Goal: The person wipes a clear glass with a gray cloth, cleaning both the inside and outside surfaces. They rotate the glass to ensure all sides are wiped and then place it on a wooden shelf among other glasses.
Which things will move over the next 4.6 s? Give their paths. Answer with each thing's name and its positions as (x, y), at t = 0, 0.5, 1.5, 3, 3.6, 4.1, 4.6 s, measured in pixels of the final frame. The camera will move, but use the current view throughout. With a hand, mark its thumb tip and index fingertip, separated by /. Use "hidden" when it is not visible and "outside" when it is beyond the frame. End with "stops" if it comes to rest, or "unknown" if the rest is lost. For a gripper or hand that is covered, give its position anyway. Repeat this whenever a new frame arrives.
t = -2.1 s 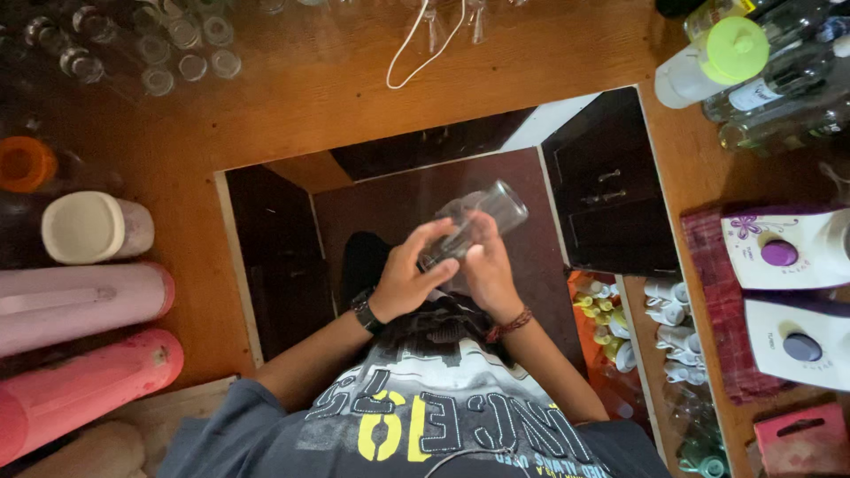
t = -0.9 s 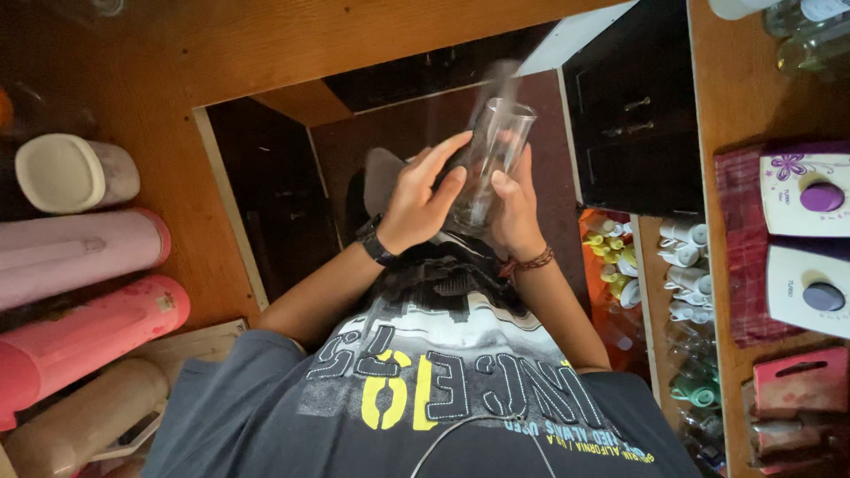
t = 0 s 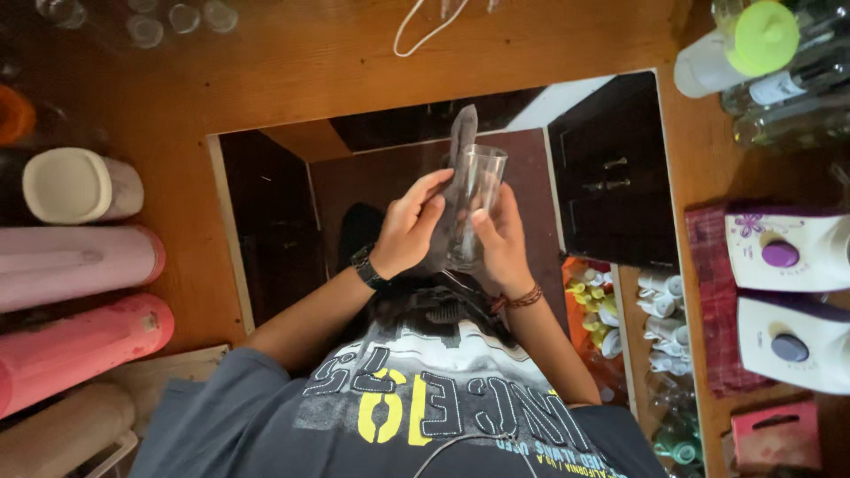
tall clear drinking glass: (474, 206) (520, 184) (277, 75) (248, 29) (178, 10) stops
gray cloth: (458, 166) (456, 202) (289, 198) (248, 148) (326, 140) (507, 148) (559, 277)
left hand: (442, 197)/(450, 171) (442, 193)/(449, 170) (256, 182)/(252, 166) (220, 139)/(222, 125) (314, 123)/(317, 122) (506, 78)/(500, 75) outside
right hand: (477, 213)/(482, 182) (526, 202)/(551, 159) (311, 45)/(297, 40) (292, 30)/(281, 40) (344, 90)/(336, 108) (525, 154)/(528, 136) (597, 279)/(601, 268)

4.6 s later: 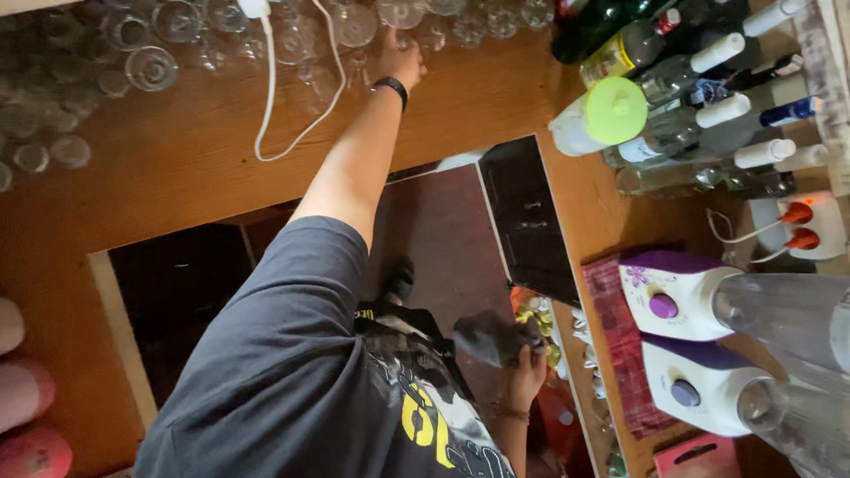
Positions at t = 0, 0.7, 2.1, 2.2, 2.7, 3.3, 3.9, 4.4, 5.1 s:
gray cloth: (491, 340) (490, 310) (287, 289) (299, 292) (298, 296) (302, 305) (362, 292) (385, 306) (369, 306)
clear stemmed wine glass: (398, 37) (389, 114) (258, 291) (254, 296) (242, 293) (242, 299) stops
left hand: (416, 41)/(395, 14) (401, 113)/(396, 103) (295, 294)/(300, 279) (291, 299)/(295, 287) (274, 295)/(281, 284) (277, 307)/(282, 294) stops
right hand: (525, 340)/(530, 326) (515, 323)/(519, 308) (293, 330)/(288, 302) (312, 320)/(301, 299) (324, 331)/(287, 285) (310, 322)/(300, 294) (371, 293)/(368, 282) (406, 282)/(411, 289) (422, 307)/(389, 275)

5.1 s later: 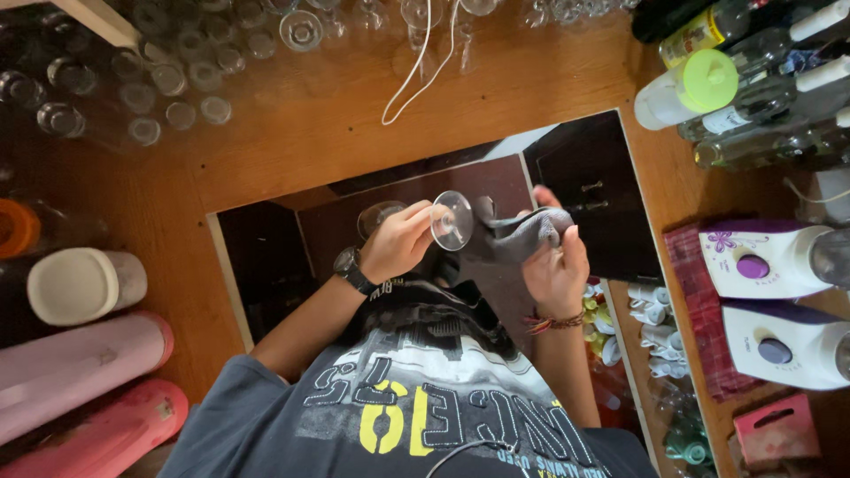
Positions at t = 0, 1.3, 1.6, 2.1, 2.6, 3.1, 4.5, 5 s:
gray cloth: (521, 232) (462, 242) (459, 244) (456, 239) (450, 242) (446, 242) (451, 238) (453, 245)
left hand: (441, 230)/(449, 216) (442, 228)/(451, 210) (435, 225)/(448, 211) (429, 222)/(442, 208) (422, 216)/(438, 202) (428, 220)/(440, 208) (440, 234)/(450, 217) (437, 234)/(449, 219)
right hand: (578, 229)/(543, 201) (482, 247)/(463, 227) (482, 250)/(450, 225) (481, 247)/(453, 216) (476, 256)/(445, 228) stops

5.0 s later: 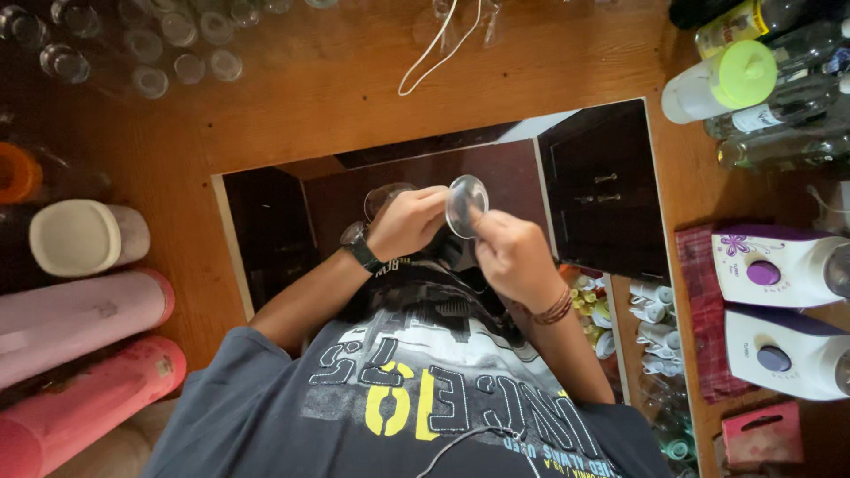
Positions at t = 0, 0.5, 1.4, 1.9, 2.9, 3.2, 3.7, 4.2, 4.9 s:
gray cloth: (465, 226) (464, 228) (478, 213) (501, 223) (478, 192) (493, 194) (476, 193) (479, 197) (461, 205)
clear stemmed wine glass: (422, 206) (419, 206) (418, 199) (420, 179) (456, 204) (468, 209) (459, 207) (468, 207) (458, 212)
left hand: (449, 214)/(463, 199) (446, 216)/(461, 201) (447, 211)/(462, 193) (424, 179)/(436, 164) (462, 202)/(471, 177) (477, 227)/(484, 178) (453, 213)/(470, 167) (458, 223)/(475, 164) (479, 235)/(449, 158)
right hand: (485, 237)/(461, 205) (484, 238)/(461, 207) (497, 229)/(479, 190) (523, 221)/(509, 197) (464, 203)/(476, 180) (477, 198)/(490, 185) (455, 209)/(468, 180) (460, 201)/(469, 187) (449, 213)/(450, 198)

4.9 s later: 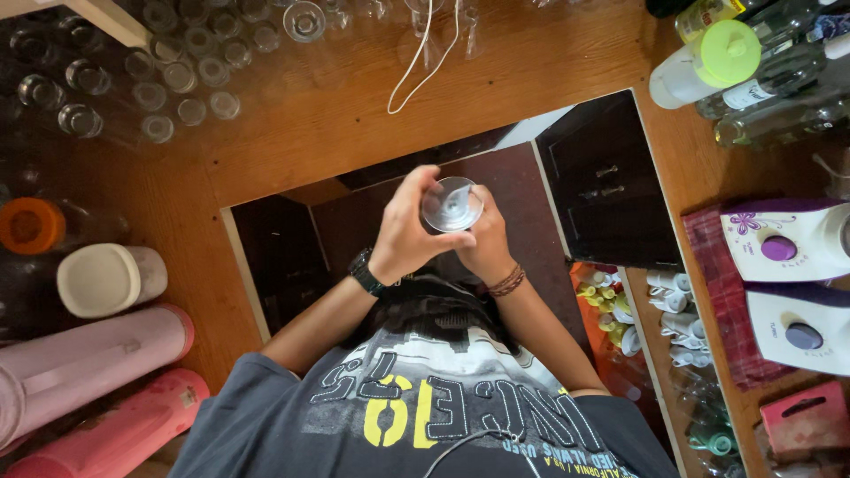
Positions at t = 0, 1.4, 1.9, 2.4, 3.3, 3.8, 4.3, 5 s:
gray cloth: (456, 212) (481, 209) (483, 198) (527, 180) (514, 194) (475, 194) (496, 204) (488, 201)
clear stemmed wine glass: (452, 219) (465, 210) (461, 193) (471, 194) (467, 203) (463, 212) stops
left hand: (472, 240)/(437, 168) (446, 231)/(446, 196) (448, 224)/(435, 192) (449, 237)/(438, 209) (456, 242)/(454, 215) (460, 246)/(464, 223) (455, 247)/(464, 227) (453, 242)/(450, 209)
right hand: (445, 220)/(444, 206) (482, 216)/(486, 209) (495, 204)/(496, 183) (531, 183)/(529, 179) (525, 184)/(523, 180) (477, 211)/(468, 198) (506, 185)/(502, 183) (501, 213)/(493, 175)

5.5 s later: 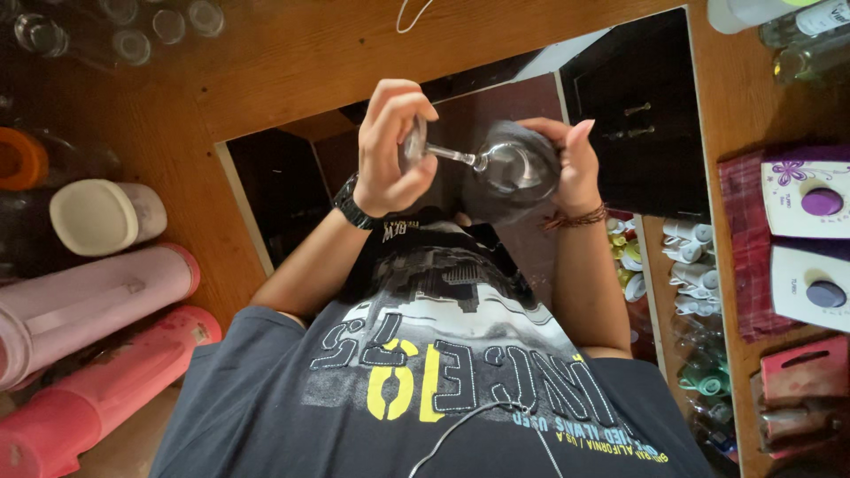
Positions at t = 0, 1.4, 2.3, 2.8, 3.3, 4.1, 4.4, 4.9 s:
gray cloth: (511, 175) (479, 135) (493, 135) (478, 134) (444, 163) (449, 168) (454, 188) (476, 167)
clear stemmed wine glass: (481, 161) (525, 107) (543, 127) (522, 95) (405, 121) (406, 102) (405, 103) (412, 111)
left hand: (425, 156)/(426, 113) (449, 149)/(441, 129) (481, 174)/(451, 152) (464, 146)/(448, 119) (437, 123)/(442, 118) (434, 111)/(445, 73) (423, 109)/(442, 119) (452, 135)/(459, 129)
right hand: (595, 122)/(514, 129) (499, 129)/(462, 103) (506, 145)/(480, 133) (468, 144)/(472, 138) (448, 181)/(450, 160) (443, 190)/(437, 148) (445, 192)/(442, 171) (518, 150)/(477, 142)

